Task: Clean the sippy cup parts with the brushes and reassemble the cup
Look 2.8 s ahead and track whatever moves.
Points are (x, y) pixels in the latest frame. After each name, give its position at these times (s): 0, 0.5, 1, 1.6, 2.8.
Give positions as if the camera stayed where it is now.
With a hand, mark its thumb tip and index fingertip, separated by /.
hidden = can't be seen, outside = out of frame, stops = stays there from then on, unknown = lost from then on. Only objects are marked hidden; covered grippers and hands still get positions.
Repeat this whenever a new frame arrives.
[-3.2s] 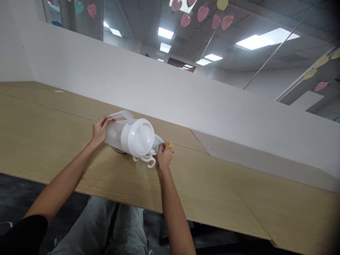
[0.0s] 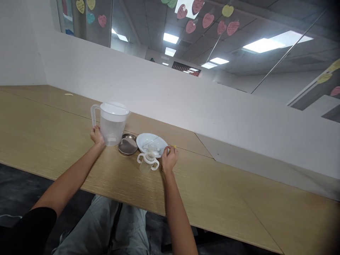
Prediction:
yellow sponge bottle brush: (174, 149) (172, 152) (174, 152) (174, 150) (172, 136)
small clear silicone spout: hidden hidden hidden (153, 145) (166, 128)
left hand: (95, 126)/(99, 128) (91, 122)/(85, 120) (151, 146)/(151, 148) (146, 146)/(149, 148) (164, 128)/(165, 132)
right hand: (168, 148)/(166, 147) (168, 156)/(171, 156) (172, 156)/(173, 154) (171, 155)/(171, 154) (170, 146)/(169, 144)

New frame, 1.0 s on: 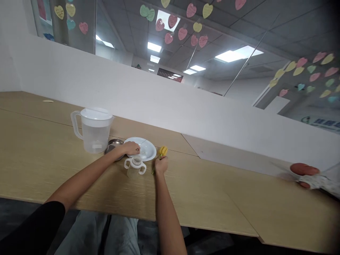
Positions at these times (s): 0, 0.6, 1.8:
yellow sponge bottle brush: (162, 154) (162, 152) (157, 139)
small clear silicone spout: hidden (141, 149) (151, 131)
left hand: (138, 151)/(138, 152) (134, 151)/(138, 152) (149, 132)/(150, 136)
right hand: (160, 158)/(161, 156) (160, 157)/(159, 156) (156, 149)/(156, 147)

